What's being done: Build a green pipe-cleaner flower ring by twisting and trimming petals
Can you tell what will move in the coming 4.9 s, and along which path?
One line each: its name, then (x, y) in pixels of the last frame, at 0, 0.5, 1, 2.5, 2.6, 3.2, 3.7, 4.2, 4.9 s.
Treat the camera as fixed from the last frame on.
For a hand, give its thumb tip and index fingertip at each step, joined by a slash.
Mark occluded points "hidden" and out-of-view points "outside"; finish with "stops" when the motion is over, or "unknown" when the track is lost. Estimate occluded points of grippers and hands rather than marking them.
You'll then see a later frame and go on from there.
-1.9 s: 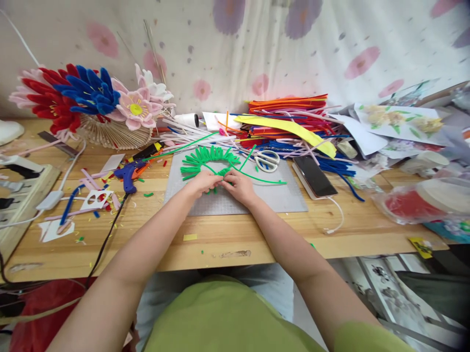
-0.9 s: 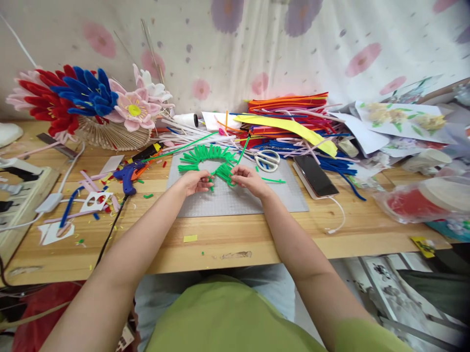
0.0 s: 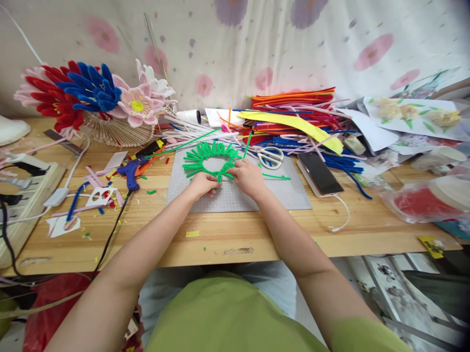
left hand: (224, 186)/(218, 182) (223, 186)/(219, 180) (222, 186)/(219, 178) (200, 179)/(195, 179) (194, 180)/(191, 181) (221, 180)/(221, 177) (220, 180)/(221, 181) stops
right hand: (232, 173)/(228, 175) (229, 173)/(231, 178) (223, 168)/(224, 171) (220, 180)/(219, 179) (221, 181)/(219, 179) (219, 186)/(221, 178) (221, 183)/(224, 180) (222, 184)/(223, 181) (225, 181)/(224, 183)

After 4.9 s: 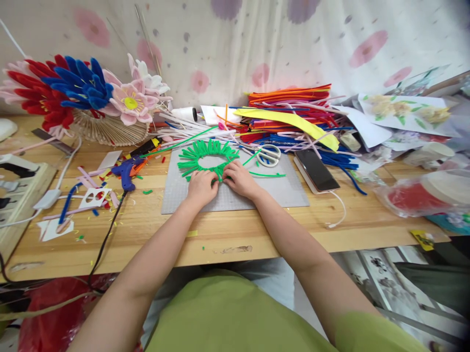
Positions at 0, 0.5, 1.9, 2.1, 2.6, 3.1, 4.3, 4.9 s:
left hand: (217, 182)/(218, 182) (214, 181)/(216, 179) (212, 185)/(215, 176) (210, 181)/(212, 175) (210, 174)/(208, 168) (215, 181)/(214, 175) (218, 181)/(211, 176) (205, 181)/(210, 177)
right hand: (223, 179)/(222, 182) (228, 179)/(225, 173) (223, 182)/(216, 172) (217, 181)/(211, 171) (217, 170)/(218, 172) (227, 161)/(228, 163) (224, 171)/(223, 173) (220, 178)/(219, 179)

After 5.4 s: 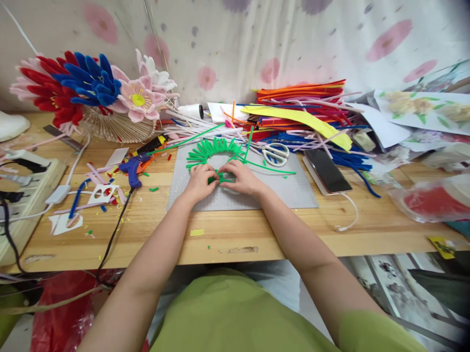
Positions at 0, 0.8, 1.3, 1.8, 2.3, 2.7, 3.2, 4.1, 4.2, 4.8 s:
left hand: (219, 180)/(219, 181) (192, 181)/(192, 183) (219, 180)/(218, 176) (221, 180)/(220, 178) (219, 178)/(219, 181) (212, 182)/(214, 176) (211, 171)/(209, 163) (216, 177)/(213, 178) stops
right hand: (220, 184)/(219, 176) (218, 179)/(220, 178) (222, 181)/(220, 175) (224, 178)/(221, 177) (222, 176)/(221, 178) (228, 178)/(220, 173) (219, 174)/(219, 173) (224, 165)/(227, 169) (226, 169)/(229, 172) (231, 179)/(231, 179)

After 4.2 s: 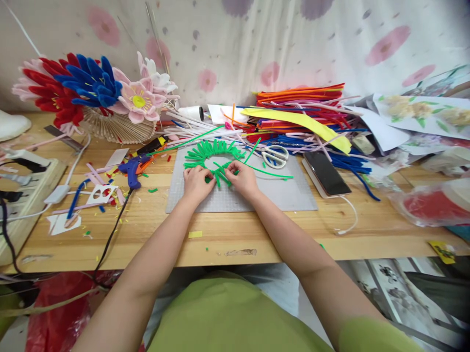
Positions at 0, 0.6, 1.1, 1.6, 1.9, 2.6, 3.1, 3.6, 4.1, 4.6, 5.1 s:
left hand: (215, 178)/(213, 180) (214, 179)/(214, 178) (215, 179)/(215, 177) (213, 181)/(214, 179) (212, 179)/(214, 180) (182, 172)/(182, 167) (213, 178)/(216, 180) (212, 178)/(215, 177) (213, 178)/(215, 179) stops
right hand: (225, 171)/(228, 174) (230, 180)/(230, 180) (227, 177)/(223, 178) (224, 177)/(221, 179) (210, 188)/(211, 178) (215, 183)/(212, 178) (215, 183)/(214, 176) (217, 182)/(216, 180) (217, 178)/(217, 179) stops

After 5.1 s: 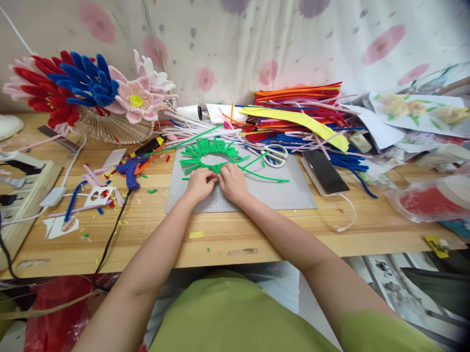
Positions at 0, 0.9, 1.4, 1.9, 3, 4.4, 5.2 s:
green pipe-cleaner petal ring: (211, 159) (210, 160) (210, 161) (209, 161) (209, 162) (219, 170) (216, 173)
left hand: (215, 179)/(217, 181) (210, 185)/(211, 187) (188, 161)/(189, 157) (221, 183)/(221, 179) (219, 163)/(212, 143) (228, 159)/(213, 166) (229, 177)/(214, 173)
right hand: (218, 175)/(218, 176) (217, 181)/(215, 183) (232, 166)/(229, 164) (224, 181)/(224, 177) (226, 176)/(228, 172) (231, 167)/(235, 171) (228, 174)/(231, 174)

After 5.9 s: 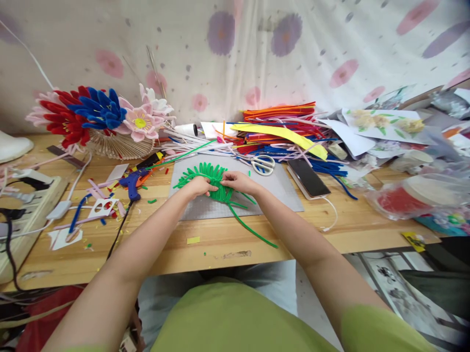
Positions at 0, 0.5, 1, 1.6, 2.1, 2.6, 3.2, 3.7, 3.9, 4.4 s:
green pipe-cleaner petal ring: (208, 183) (209, 182) (208, 172) (208, 173) (211, 174) stops
left hand: (220, 191)/(211, 188) (221, 191)/(214, 189) (214, 192)/(215, 184) (196, 178)/(196, 175) (202, 192)/(206, 188) (201, 192)/(206, 190) (206, 195)/(207, 191) stops
right hand: (220, 183)/(226, 184) (219, 183)/(225, 184) (226, 176)/(225, 180) (210, 198)/(211, 197) (209, 202)/(208, 203) (210, 202)/(213, 203) (221, 197)/(222, 198) (218, 197)/(217, 198) (213, 196)/(214, 197) (217, 194)/(219, 194)

